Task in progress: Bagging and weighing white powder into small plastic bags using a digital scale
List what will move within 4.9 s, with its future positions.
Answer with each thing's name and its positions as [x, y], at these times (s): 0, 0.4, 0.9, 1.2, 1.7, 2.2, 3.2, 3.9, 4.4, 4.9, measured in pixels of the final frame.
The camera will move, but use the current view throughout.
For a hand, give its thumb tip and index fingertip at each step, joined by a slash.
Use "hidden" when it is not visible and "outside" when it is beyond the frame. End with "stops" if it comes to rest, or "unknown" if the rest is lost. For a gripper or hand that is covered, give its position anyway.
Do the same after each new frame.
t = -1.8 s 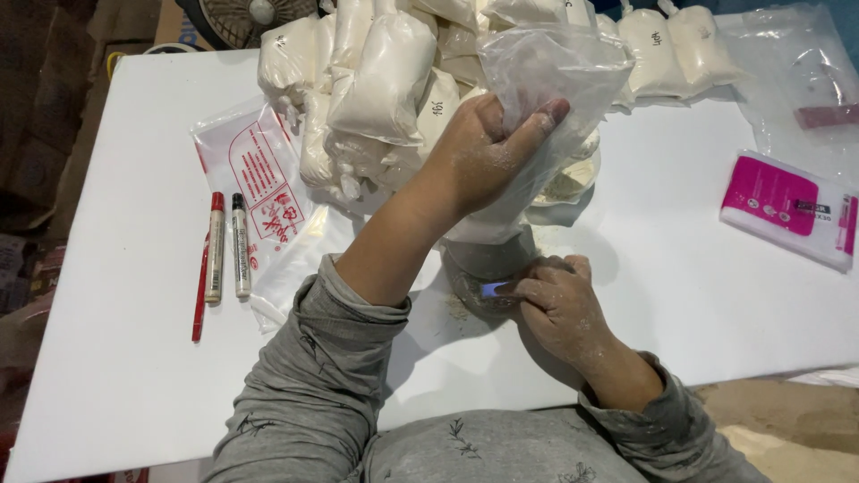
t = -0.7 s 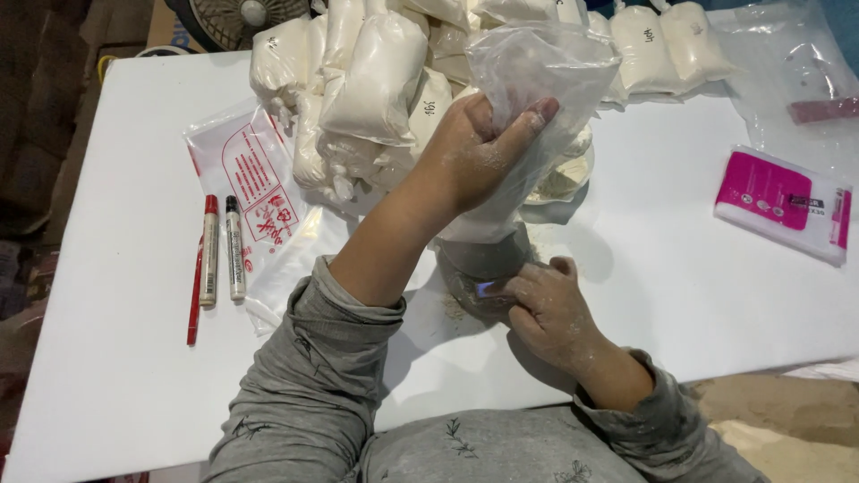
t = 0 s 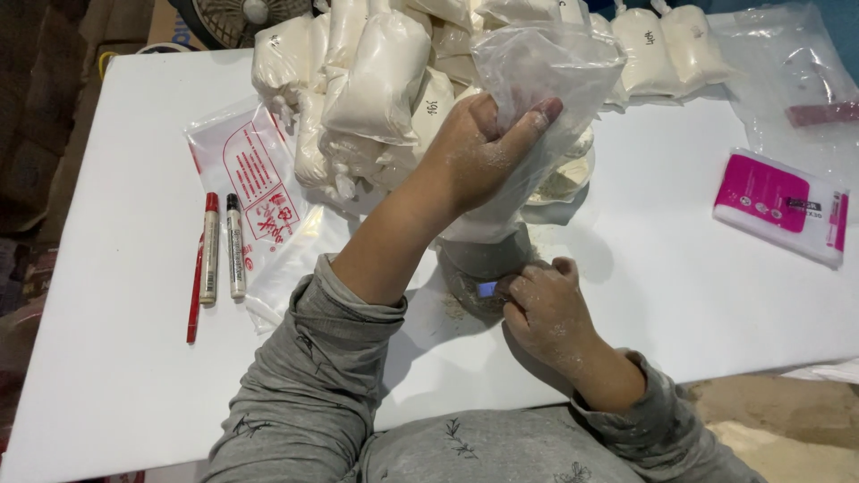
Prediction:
left hand: [555, 113]/[503, 155] [553, 114]/[509, 154] [553, 116]/[493, 154] [551, 114]/[494, 150] [554, 110]/[500, 155] [558, 113]/[494, 150] [531, 100]/[550, 108] [561, 137]/[572, 121] [564, 126]/[570, 52] [488, 101]/[552, 31]
right hand: [516, 303]/[512, 301] [515, 307]/[519, 311] [524, 293]/[513, 294] [526, 309]/[512, 296] [486, 359]/[481, 321] [458, 382]/[452, 312] [526, 237]/[549, 185] [491, 247]/[521, 194] [517, 240]/[523, 175] [527, 244]/[530, 176]

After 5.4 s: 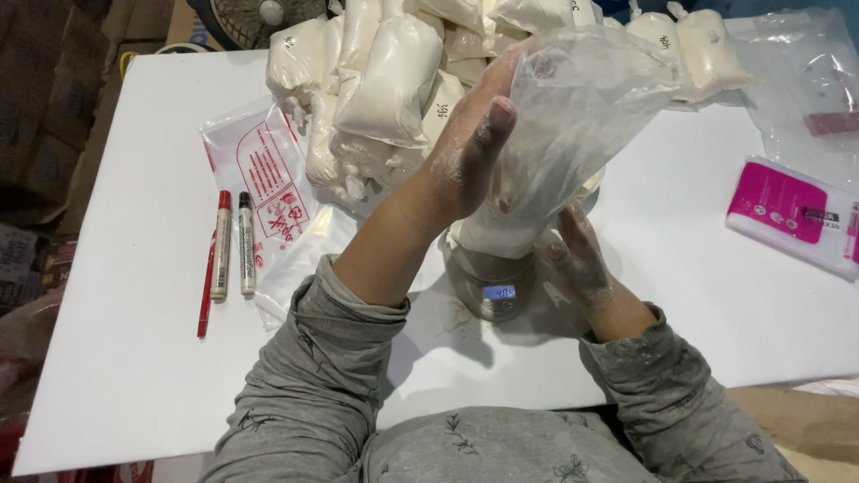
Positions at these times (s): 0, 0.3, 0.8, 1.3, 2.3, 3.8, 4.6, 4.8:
clear plastic bag of white powder: [537, 172] [537, 182] [529, 182] [517, 188] [529, 187] [521, 192] [516, 181] [519, 181]
left hand: [504, 107]/[565, 43] [577, 164]/[584, 115] [529, 141]/[541, 149] [511, 129]/[526, 106] [521, 169]/[552, 138] [507, 177]/[538, 149] [498, 141]/[500, 132] [532, 160]/[515, 153]
right hand: [518, 256]/[532, 185] [513, 250]/[542, 182] [591, 131]/[570, 136] [565, 160]/[549, 124] [538, 198]/[517, 179] [518, 204]/[509, 189] [593, 115]/[547, 115] [555, 130]/[531, 135]

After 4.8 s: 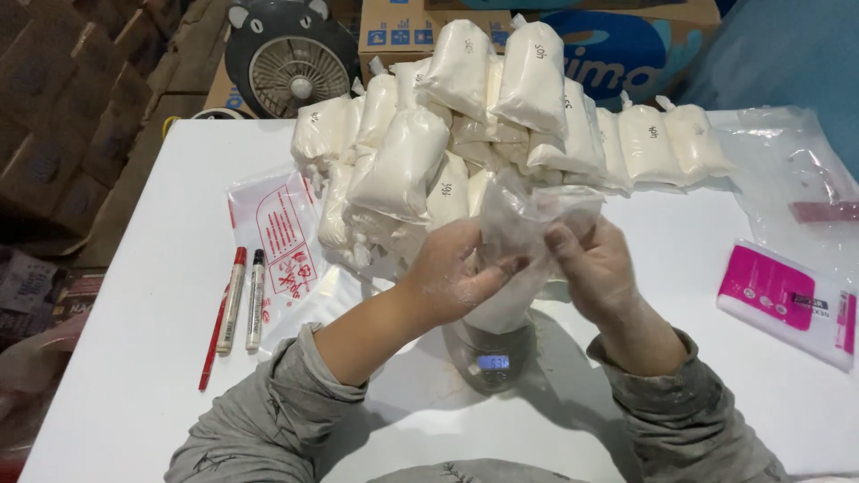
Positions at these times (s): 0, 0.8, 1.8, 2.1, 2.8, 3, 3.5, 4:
clear plastic bag of white powder: [513, 268] [517, 269] [514, 270] [499, 278] [506, 277] [518, 268] [506, 293] [505, 294]
left hand: [523, 256]/[509, 245] [509, 251]/[507, 260] [497, 265]/[494, 253] [496, 256]/[504, 233] [493, 241]/[492, 237] [508, 243]/[507, 242] [509, 329]/[518, 263] [502, 306]/[513, 269]
right hand: [546, 227]/[526, 225] [533, 217]/[512, 212] [495, 248]/[494, 261] [521, 306]/[506, 243] [530, 284]/[517, 270] [583, 254]/[566, 236] [521, 317]/[506, 250] [515, 318]/[504, 252]

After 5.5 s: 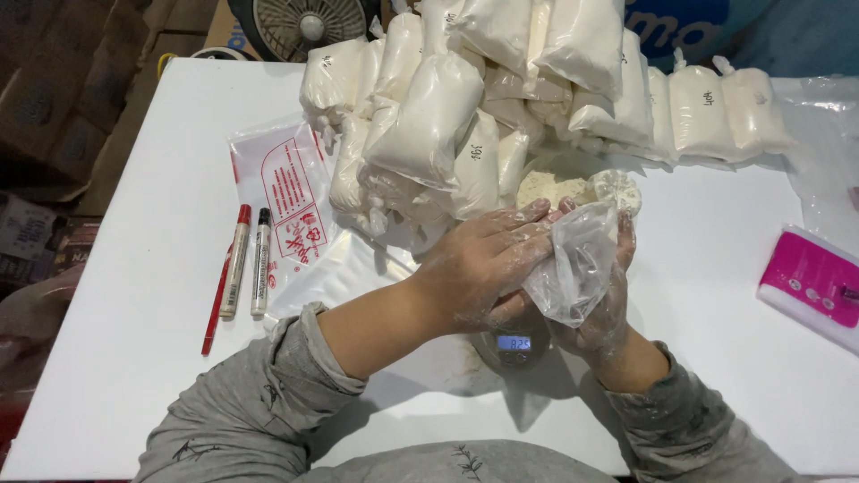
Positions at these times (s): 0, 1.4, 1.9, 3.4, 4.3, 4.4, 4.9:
clear plastic bag of white powder: [553, 279] [535, 259] [527, 260] [533, 262] [529, 247] [526, 236] [515, 243]
left hand: [541, 286]/[558, 237] [555, 286]/[557, 209] [559, 283]/[559, 221] [561, 220]/[585, 222] [534, 196]/[569, 183] [532, 170]/[550, 156] [512, 143]/[527, 143]
right hand: [532, 294]/[559, 230] [536, 316]/[554, 254] [527, 305]/[552, 229] [591, 219]/[553, 208] [566, 263]/[598, 173] [531, 321]/[584, 231] [542, 282]/[550, 274]

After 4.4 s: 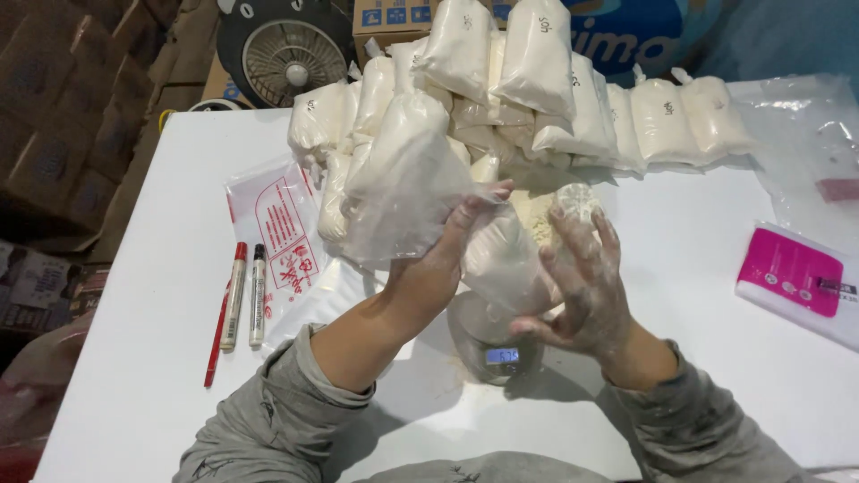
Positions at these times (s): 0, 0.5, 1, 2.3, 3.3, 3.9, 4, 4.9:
clear plastic bag of white powder: [490, 248] [485, 256] [495, 266] [494, 266] [501, 294] [523, 269] stops
left hand: [486, 190]/[507, 175] [464, 169]/[487, 165] [460, 207]/[491, 178] [453, 166]/[486, 176] [536, 280]/[543, 266] [540, 278]/[536, 249] [537, 271]/[533, 241] [531, 262]/[529, 234]
right hand: [505, 326]/[539, 240] [519, 289]/[519, 281] [519, 314]/[555, 246] [522, 341]/[543, 249] [549, 347]/[560, 224] [563, 201]/[554, 258] [585, 193]/[563, 246] [586, 205]/[561, 234]

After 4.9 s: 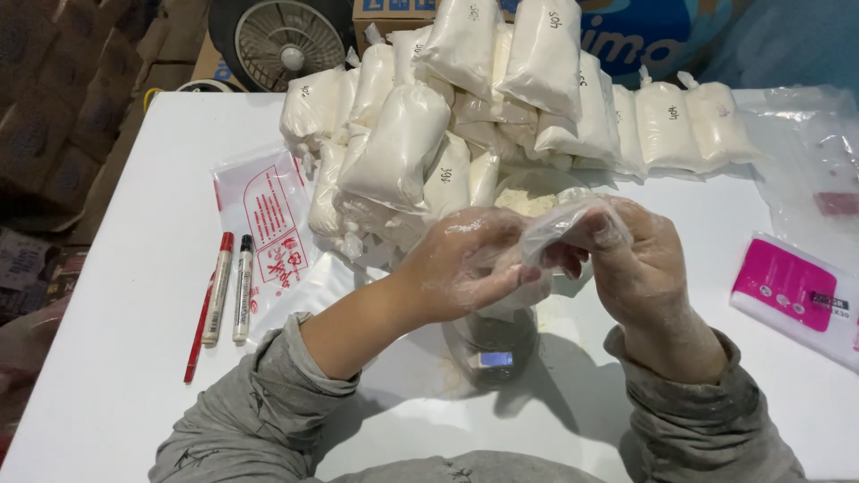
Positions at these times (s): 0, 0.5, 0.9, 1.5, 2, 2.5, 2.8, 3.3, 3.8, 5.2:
clear plastic bag of white powder: [521, 275] [514, 273] [518, 270] [523, 259] [517, 272] [527, 263] [513, 278] [506, 285] [513, 281] [476, 236]
left hand: [532, 273]/[531, 243] [513, 247]/[501, 247] [505, 247]/[496, 250] [523, 288]/[530, 256] [528, 284]/[533, 254] [516, 282]/[503, 266] [498, 273]/[496, 263] [488, 278]/[489, 267] [492, 277]/[485, 253] [433, 167]/[470, 160]
right hand: [596, 218]/[565, 246] [551, 240]/[548, 228] [538, 252]/[545, 220] [568, 233]/[560, 210] [565, 277]/[546, 255] [575, 259]/[556, 240] [565, 282]/[543, 256] [543, 277]/[546, 270] [572, 289]/[565, 267] [504, 285]/[506, 258]

